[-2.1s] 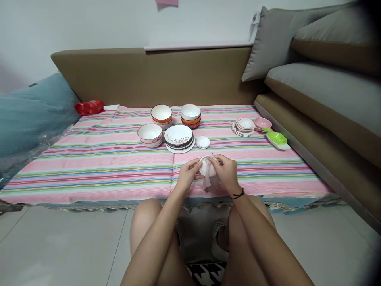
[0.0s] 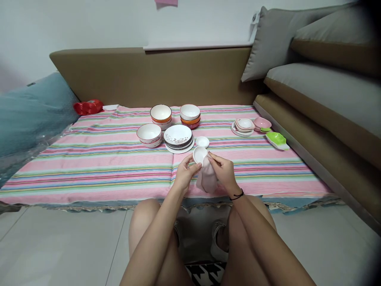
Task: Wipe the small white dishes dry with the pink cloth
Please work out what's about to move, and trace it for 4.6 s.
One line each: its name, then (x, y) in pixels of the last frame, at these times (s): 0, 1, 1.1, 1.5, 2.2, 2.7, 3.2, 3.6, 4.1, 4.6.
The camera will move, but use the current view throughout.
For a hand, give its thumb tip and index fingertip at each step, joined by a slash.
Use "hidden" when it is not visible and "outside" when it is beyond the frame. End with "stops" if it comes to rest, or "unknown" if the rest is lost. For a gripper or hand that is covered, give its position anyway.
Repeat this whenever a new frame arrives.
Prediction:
small white dish: (200, 156) (197, 157) (198, 157) (203, 159) (202, 163) (202, 162) (203, 160) (203, 164) stops
left hand: (203, 164)/(200, 154) (203, 166)/(192, 152) (204, 167)/(194, 153) (203, 164)/(198, 154) (197, 156)/(198, 160) (198, 158)/(201, 155) (201, 159)/(200, 157) (199, 158)/(200, 157) stops

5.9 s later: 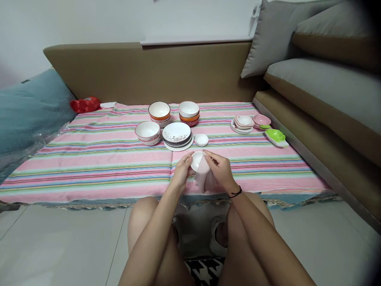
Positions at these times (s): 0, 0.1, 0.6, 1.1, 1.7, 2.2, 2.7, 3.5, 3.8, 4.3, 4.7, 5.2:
left hand: (196, 156)/(196, 153) (195, 156)/(196, 152) (199, 159)/(199, 153) (202, 163)/(203, 156) (201, 161)/(200, 156) (198, 161)/(197, 155) (199, 163)/(201, 163) (198, 163)/(202, 162) (194, 161)/(198, 160) (192, 161)/(194, 158) (189, 163)/(191, 162) (192, 159)/(188, 169)
right hand: (207, 157)/(203, 150) (208, 156)/(205, 150) (207, 158)/(203, 156) (208, 158)/(205, 155) (209, 156)/(208, 159) (207, 162)/(205, 159) (205, 160)/(203, 161) (206, 159)/(206, 164) (204, 159)/(206, 166) (201, 156)/(202, 160) stops

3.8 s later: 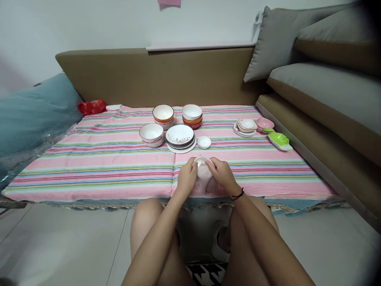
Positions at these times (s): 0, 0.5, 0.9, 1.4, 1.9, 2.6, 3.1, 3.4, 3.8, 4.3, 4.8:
left hand: (197, 163)/(201, 162) (195, 163)/(197, 160) (192, 165)/(194, 164) (195, 161)/(191, 170) (196, 165)/(195, 165) (197, 159)/(197, 167) (199, 159)/(198, 168) (205, 162)/(204, 166) (201, 160)/(200, 165) stops
right hand: (207, 162)/(209, 168) (204, 158)/(204, 162) (200, 160)/(202, 166) (202, 161)/(203, 163) (206, 159)/(206, 158) (208, 159)/(208, 157) (210, 159)/(208, 156) (212, 156)/(209, 155) (209, 158)/(208, 157) (211, 156)/(209, 159) (212, 155)/(215, 157)

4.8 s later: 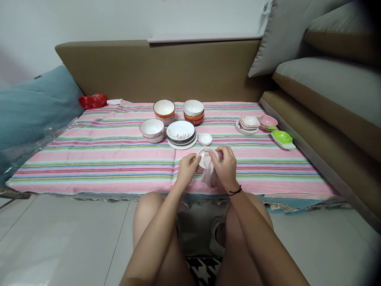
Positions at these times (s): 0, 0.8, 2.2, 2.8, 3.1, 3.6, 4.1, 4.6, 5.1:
small white dish: (204, 159) (203, 159) (201, 166) (201, 164) (205, 163) (204, 164) (203, 156) (203, 163) (202, 155)
left hand: (203, 156)/(201, 161) (201, 156)/(201, 160) (203, 159)/(204, 157) (202, 158)/(203, 158) (201, 159)/(198, 166) (203, 161)/(199, 173) (202, 158)/(204, 165) (201, 161)/(202, 164) (205, 159)/(200, 160)
right hand: (212, 152)/(215, 154) (211, 153)/(210, 156) (205, 159)/(203, 149) (210, 160)/(200, 153) (214, 158)/(205, 151) (211, 158)/(202, 153) (212, 153)/(208, 146) (209, 157)/(207, 152) (211, 153)/(209, 151)

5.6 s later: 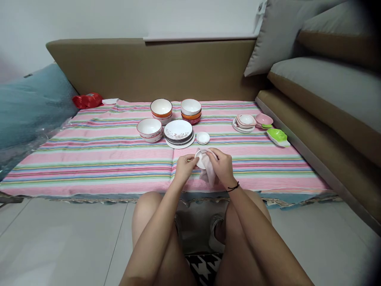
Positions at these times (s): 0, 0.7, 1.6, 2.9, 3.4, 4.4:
small white dish: (202, 159) (202, 155) (203, 154) (200, 158) (202, 159) (192, 150)
left hand: (201, 158)/(200, 160) (206, 159)/(199, 159) (201, 159)/(195, 151) (200, 156)/(196, 154) (205, 159)/(207, 151) (193, 152)/(193, 152)
right hand: (210, 152)/(206, 151) (206, 155)/(207, 151) (205, 156)/(209, 150) (207, 153)/(203, 148) (212, 150)/(210, 151) (222, 143)/(213, 145)

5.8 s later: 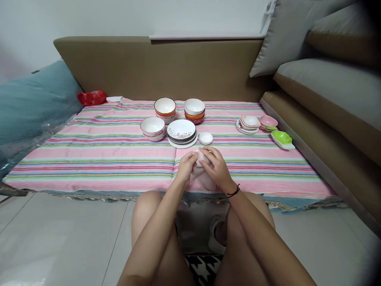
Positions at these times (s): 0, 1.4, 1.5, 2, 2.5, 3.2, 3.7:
small white dish: (200, 157) (199, 152) (201, 152) (207, 154) (204, 156) stops
pink cloth: (205, 173) (205, 168) (205, 170) (209, 170) stops
left hand: (201, 154)/(198, 158) (205, 159)/(200, 154) (206, 160)/(201, 153) (210, 162)/(208, 154) (203, 156)/(204, 154) (200, 153)/(202, 151) (198, 152)/(201, 150)
right hand: (202, 160)/(199, 149) (208, 153)/(207, 147) (205, 155)/(205, 146) (206, 156)/(209, 145) (211, 151)/(208, 149) (217, 149)/(209, 148) (214, 152)/(210, 151)

